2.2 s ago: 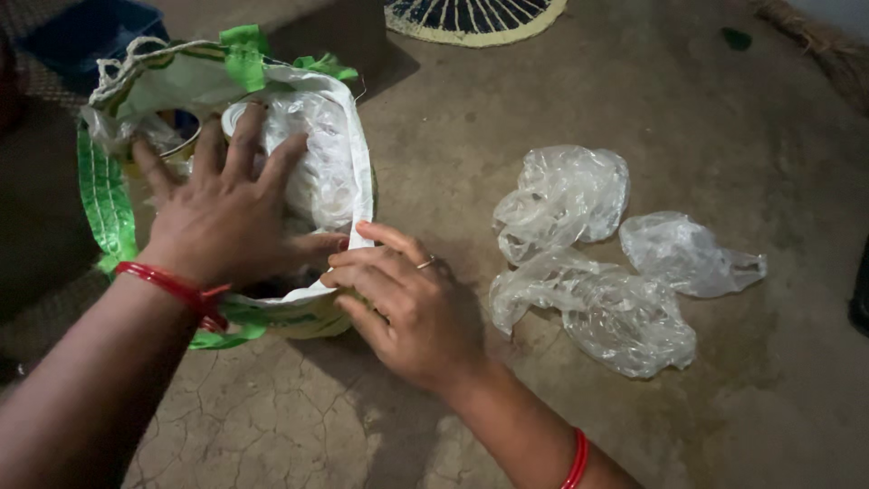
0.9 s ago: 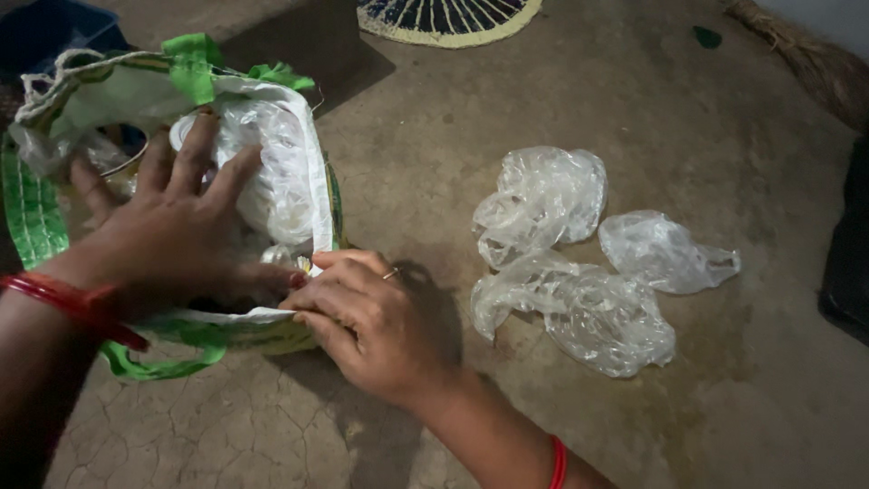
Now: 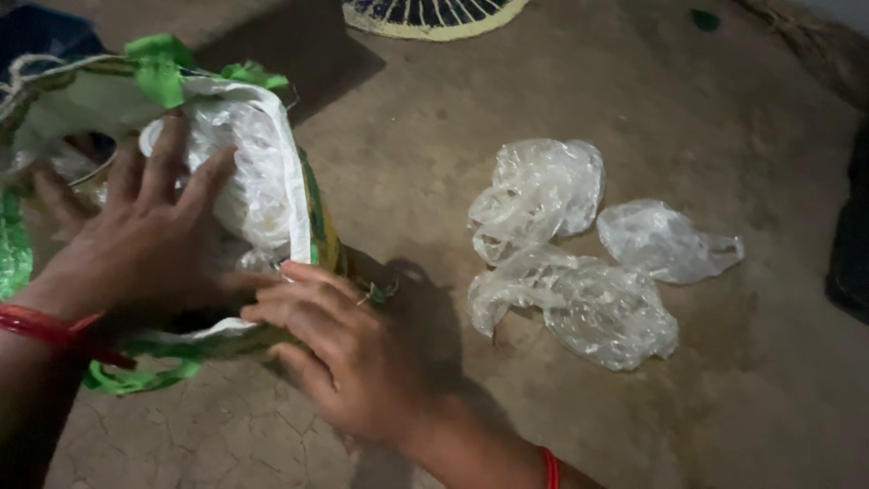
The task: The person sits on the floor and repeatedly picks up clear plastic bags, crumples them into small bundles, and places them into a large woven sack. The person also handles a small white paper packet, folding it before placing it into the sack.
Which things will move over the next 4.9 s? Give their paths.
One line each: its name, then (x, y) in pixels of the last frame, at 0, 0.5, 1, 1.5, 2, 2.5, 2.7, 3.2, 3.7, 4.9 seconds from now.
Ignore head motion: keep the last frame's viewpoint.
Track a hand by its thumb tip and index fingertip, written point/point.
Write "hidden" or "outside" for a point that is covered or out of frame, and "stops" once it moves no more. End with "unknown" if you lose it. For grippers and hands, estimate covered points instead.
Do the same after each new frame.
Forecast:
green and yellow woven sack: (163, 215) (133, 230) stops
clear plastic bag: (519, 283) (519, 283) (514, 288) (484, 295) (453, 278) (460, 445) (405, 411) (452, 341) (440, 331) (418, 329)
left hand: (274, 289)/(225, 149) (253, 210)/(225, 118) (406, 314)/(405, 241) (394, 355)/(398, 295) (393, 358)/(404, 251) (427, 390)/(428, 282) (421, 344)/(429, 284) (446, 351)/(411, 269) (496, 377)/(412, 266) (389, 374)/(385, 283)
right hand: (274, 351)/(251, 314) (447, 324)/(435, 287) (515, 347)/(509, 311) (495, 343)/(483, 308) (480, 333)/(476, 302) (486, 364)/(448, 332) (440, 395)/(431, 303) (460, 327)/(478, 276) (419, 351)/(448, 311) (471, 318)/(461, 274)

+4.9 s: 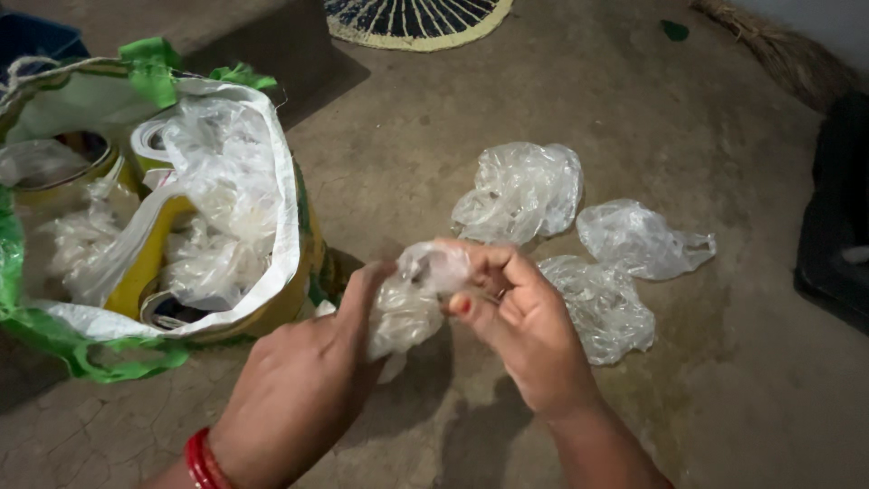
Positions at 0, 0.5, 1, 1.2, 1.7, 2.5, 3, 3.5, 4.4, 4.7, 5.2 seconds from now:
clear plastic bag: (410, 299) (412, 341) (394, 319) (378, 355) (402, 337) (383, 342) (391, 352) (393, 336) (384, 352) (383, 344) (394, 370)
left hand: (383, 358)/(377, 272) (403, 381)/(393, 299) (374, 367)/(356, 361) (403, 385)/(383, 413) (352, 356)/(393, 278) (380, 338)/(375, 336) (396, 382)/(366, 336) (372, 325)/(348, 312) (399, 377)/(373, 336) (379, 303)/(356, 311) (385, 336)/(367, 324)
right hand: (459, 297)/(450, 259) (418, 330)/(416, 315) (420, 348)/(420, 277) (397, 364)/(374, 318) (418, 322)/(400, 309) (395, 355)/(377, 306) (406, 352)/(396, 366) (426, 315)/(404, 292) (416, 353)/(389, 392) (397, 363)/(389, 317) (410, 348)/(396, 379)

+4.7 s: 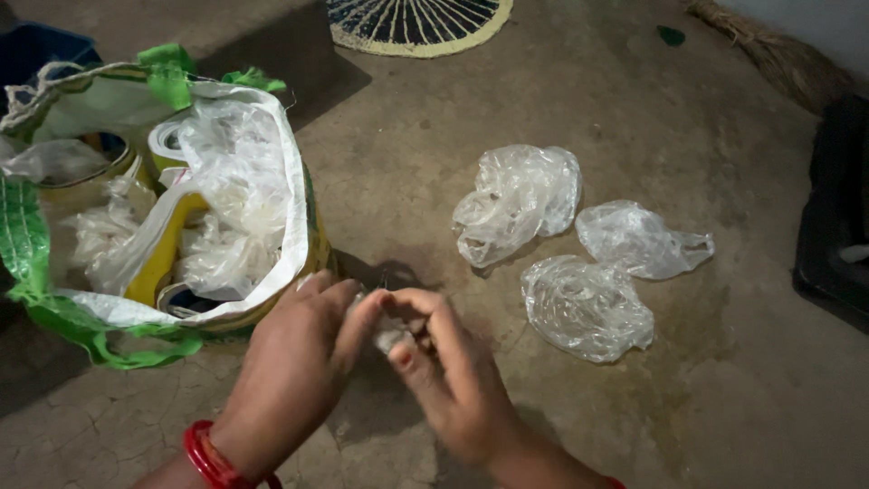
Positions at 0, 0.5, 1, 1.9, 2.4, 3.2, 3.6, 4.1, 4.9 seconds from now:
clear plastic bag: (388, 334) (399, 362) (388, 356) (391, 360) (393, 362) (401, 336) (396, 332) (389, 326) (248, 239)
left hand: (384, 296)/(362, 305) (390, 328)/(372, 317) (377, 302)/(352, 302) (416, 354)/(382, 342) (395, 322)/(367, 311) (385, 322)/(368, 325) (390, 366)/(382, 350) (370, 311)/(354, 312) (372, 364)/(361, 347)
right hand: (403, 349)/(395, 308) (414, 342)/(400, 372) (380, 376)/(387, 327) (403, 345)/(379, 377) (406, 343)/(379, 357) (398, 340)/(401, 347) (396, 359)/(415, 394) (388, 349)/(394, 303) (390, 355)/(391, 394)

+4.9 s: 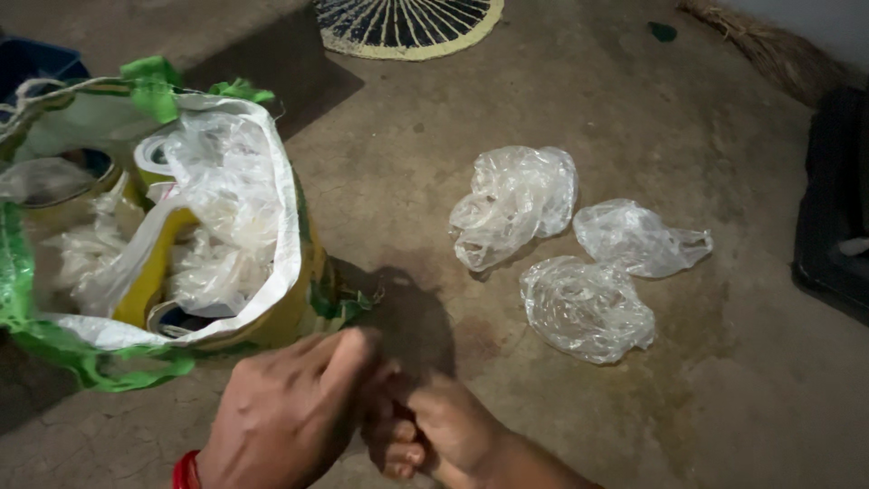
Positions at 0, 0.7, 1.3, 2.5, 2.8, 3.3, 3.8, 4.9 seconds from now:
green and yellow woven sack: (152, 225) (152, 225) (152, 225) (188, 234) (188, 233) (184, 241) (175, 225) (157, 237)
clear plastic bag: (239, 256) (81, 168) (141, 152) hidden hidden hidden hidden hidden
left hand: (370, 377)/(357, 361) (85, 170)/(88, 150) (116, 186)/(126, 131) (138, 198)/(134, 158) (130, 166)/(104, 138) (138, 194)/(135, 186) (147, 183)/(139, 164) (246, 227)/(241, 157)
right hand: (388, 366)/(390, 406) (267, 277)/(256, 227) (210, 212)/(179, 158) (181, 185)/(167, 147) (178, 189)/(170, 159) (192, 194)/(172, 160) (202, 259)/(182, 178) (253, 318)/(251, 305)

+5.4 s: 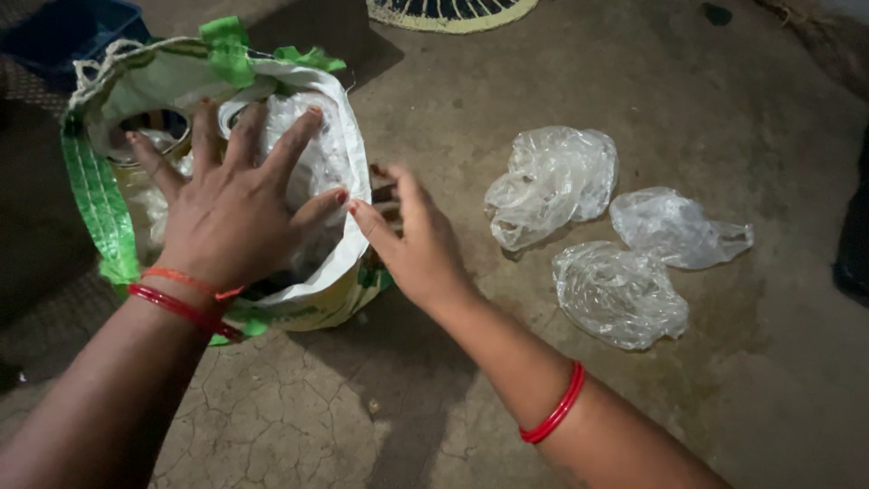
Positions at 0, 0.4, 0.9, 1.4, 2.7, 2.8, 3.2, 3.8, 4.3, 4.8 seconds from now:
green and yellow woven sack: (224, 187) (217, 189) (214, 183) (216, 180) (203, 185) (208, 186) (222, 192) (235, 202) (219, 188) (222, 183)
left hand: (344, 192)/(316, 114) (341, 189)/(307, 108) (338, 185)/(310, 112) (340, 182)/(311, 110) (170, 158)/(110, 79) (152, 160)/(91, 92) (118, 180)/(85, 153) (135, 191)/(85, 154) (259, 182)/(245, 116) (328, 195)/(316, 130)
right hand: (354, 204)/(373, 169) (359, 215)/(367, 206) (348, 217)/(380, 239) (343, 207)/(357, 224) (196, 235)/(169, 163) (190, 283)/(145, 188) (217, 301)/(172, 219) (224, 310)/(188, 248) (335, 230)/(347, 169) (345, 240)/(369, 179)

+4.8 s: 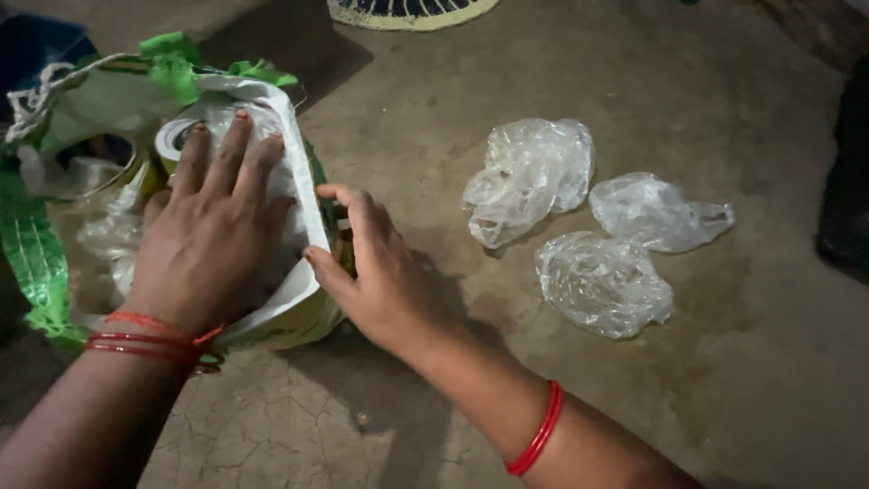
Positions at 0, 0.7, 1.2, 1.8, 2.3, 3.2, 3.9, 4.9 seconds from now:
clear plastic bag: (603, 283) (603, 278) (524, 225) (451, 230) (443, 328) (378, 261) (36, 103) (134, 145)
left hand: (288, 207)/(269, 140) (325, 186)/(323, 137) (434, 280)/(452, 220) (425, 327)/(442, 242) (446, 315)/(463, 247) (350, 319)/(376, 238) (138, 187)/(94, 93) (150, 169)/(138, 143)
right hand: (306, 253)/(327, 188) (608, 344)/(605, 342) (529, 288)/(538, 255) (486, 321)/(451, 299) (434, 365)/(458, 245) (402, 325)/(415, 192) (181, 194)/(123, 76) (215, 180)/(164, 98)

